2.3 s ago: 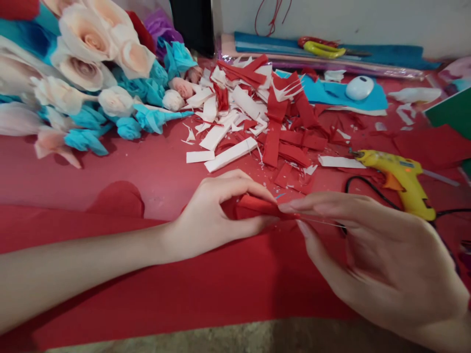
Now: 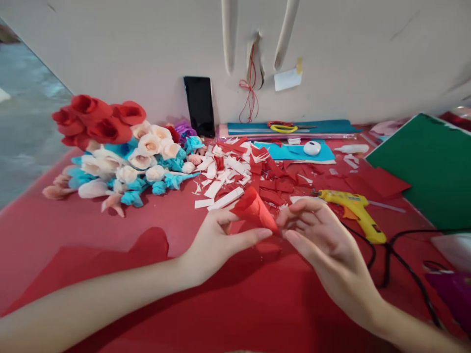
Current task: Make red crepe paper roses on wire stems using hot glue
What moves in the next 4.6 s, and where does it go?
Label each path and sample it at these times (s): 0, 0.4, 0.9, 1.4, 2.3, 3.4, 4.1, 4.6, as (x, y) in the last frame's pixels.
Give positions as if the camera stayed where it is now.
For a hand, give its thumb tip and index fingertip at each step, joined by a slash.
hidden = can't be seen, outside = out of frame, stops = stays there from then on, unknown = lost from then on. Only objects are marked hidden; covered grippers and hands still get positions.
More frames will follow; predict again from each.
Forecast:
red crepe paper rose on wire stem: (255, 210) (251, 199) (250, 200) (252, 205) (267, 176) (284, 165) (295, 160) (291, 165)
left hand: (272, 232)/(272, 232) (262, 215)/(259, 219) (266, 221)/(269, 229) (274, 238)/(276, 226) (259, 215)/(269, 226) (262, 233)/(252, 238) (260, 228)/(248, 251) (255, 236)/(252, 257)
right hand: (289, 229)/(293, 214) (269, 234)/(261, 243) (268, 237)/(260, 255) (265, 242)/(257, 262) (274, 241)/(251, 262) (279, 227)/(256, 230) (285, 230)/(259, 229) (282, 239)/(257, 239)

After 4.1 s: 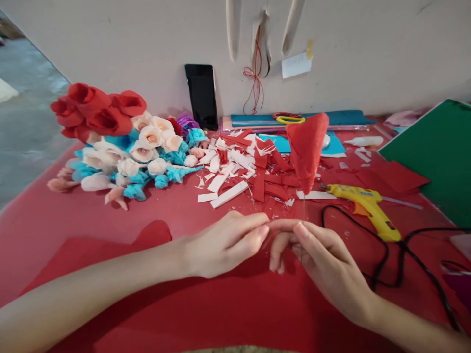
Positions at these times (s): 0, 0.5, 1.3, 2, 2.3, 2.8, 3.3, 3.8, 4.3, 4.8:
red crepe paper rose on wire stem: (307, 149) (303, 155) (300, 158) (306, 158) (296, 155) (291, 154) (305, 149) (294, 154) (285, 159) (294, 155)
left hand: (266, 224)/(253, 248) (261, 232)/(258, 254) (262, 232)/(257, 255) (260, 236)/(254, 253) (260, 218)/(250, 231) (272, 237)/(284, 234) (274, 241)/(285, 244) (274, 247)/(285, 252) (271, 253)/(283, 257) (276, 251)/(284, 251)
right hand: (293, 226)/(265, 225) (290, 235)/(263, 235) (292, 236)/(265, 230) (288, 238)/(263, 231) (289, 230)/(271, 241) (280, 233)/(277, 247) (280, 246)/(283, 256) (277, 253)/(284, 260) (273, 255)/(284, 263) (271, 265)/(285, 260)

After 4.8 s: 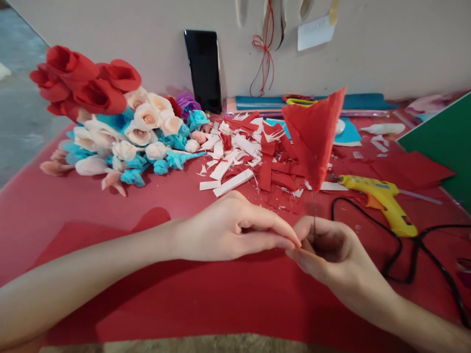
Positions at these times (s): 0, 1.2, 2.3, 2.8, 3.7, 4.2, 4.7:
red crepe paper rose on wire stem: (314, 137) (312, 133) (351, 120) (355, 146) (323, 134) (325, 130) (330, 129)
left hand: (287, 246)/(296, 246) (273, 204)/(267, 213) (294, 233)/(275, 247) (292, 231)/(275, 251) (278, 230)/(269, 245) (278, 227)/(267, 241) (269, 222)/(257, 232)
right hand: (281, 260)/(296, 255) (295, 227)/(301, 239) (289, 231)/(296, 240) (288, 236)/(298, 243) (285, 232)/(295, 241) (287, 230)/(295, 239) (284, 232)/(293, 243)

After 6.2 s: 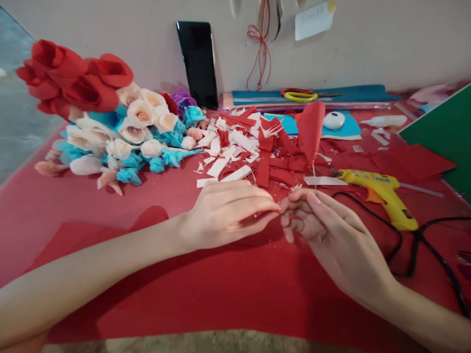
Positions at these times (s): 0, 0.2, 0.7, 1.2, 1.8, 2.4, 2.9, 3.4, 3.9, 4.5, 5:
red crepe paper rose on wire stem: (310, 130) (307, 133) (313, 127) (310, 130) (313, 131) (304, 139) (311, 136) (310, 135) (342, 111) (312, 119) (323, 116)
left hand: (271, 215)/(276, 209) (268, 214)/(274, 210) (273, 212)/(277, 210) (265, 210)/(271, 207) (276, 220)/(276, 216) (269, 220)/(273, 213) (257, 192)/(257, 195) (264, 202)/(249, 215) (278, 221)/(286, 208) (264, 209)/(270, 214) (263, 200)/(255, 200)
right hand: (309, 195)/(296, 202) (307, 195)/(293, 203) (312, 197)/(298, 205) (312, 198)/(298, 202) (314, 197)/(303, 202) (309, 195)/(297, 201) (311, 192)/(300, 201) (317, 195)/(312, 211) (320, 195)/(308, 205) (310, 199)/(291, 210) (315, 192)/(305, 205)

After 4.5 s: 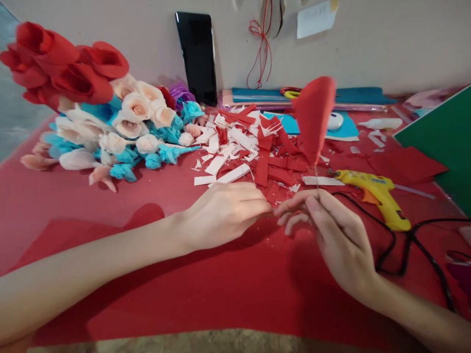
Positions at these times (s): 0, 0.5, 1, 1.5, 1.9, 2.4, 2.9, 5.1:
red crepe paper rose on wire stem: (314, 118) (325, 115) (299, 130) (258, 160) (262, 168) (290, 160) (295, 158) (323, 305)
left hand: (263, 209)/(269, 214) (262, 199)/(253, 199) (269, 195)/(274, 192) (283, 193)/(285, 192) (280, 203)/(281, 211) (269, 191)/(266, 211) (257, 178)/(248, 210) (294, 251)/(319, 255)
right hand: (309, 199)/(291, 209) (315, 192)/(305, 205) (301, 207)/(286, 219) (279, 227)/(265, 233) (281, 226)/(270, 247) (283, 222)/(266, 239) (285, 223)/(272, 243) unknown

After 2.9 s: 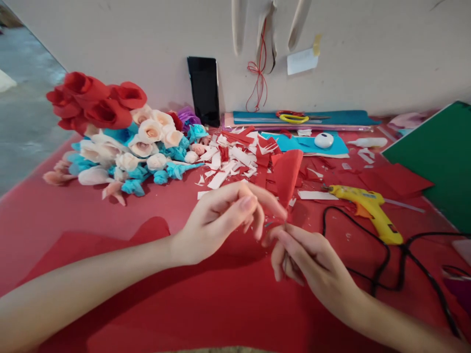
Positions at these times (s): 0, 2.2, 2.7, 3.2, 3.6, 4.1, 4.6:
red crepe paper rose on wire stem: (287, 176) (312, 309) (306, 314) (327, 273) (312, 171) (265, 206) (249, 199)
red crepe paper petal: hidden hidden hidden hidden (200, 240) (200, 240) (188, 239)
left hand: (253, 196)/(246, 223) (286, 261)/(309, 264) (286, 266)/(318, 268) (281, 248)/(309, 217) (250, 193)/(233, 203) (211, 245)/(212, 239) (202, 230)/(203, 233)

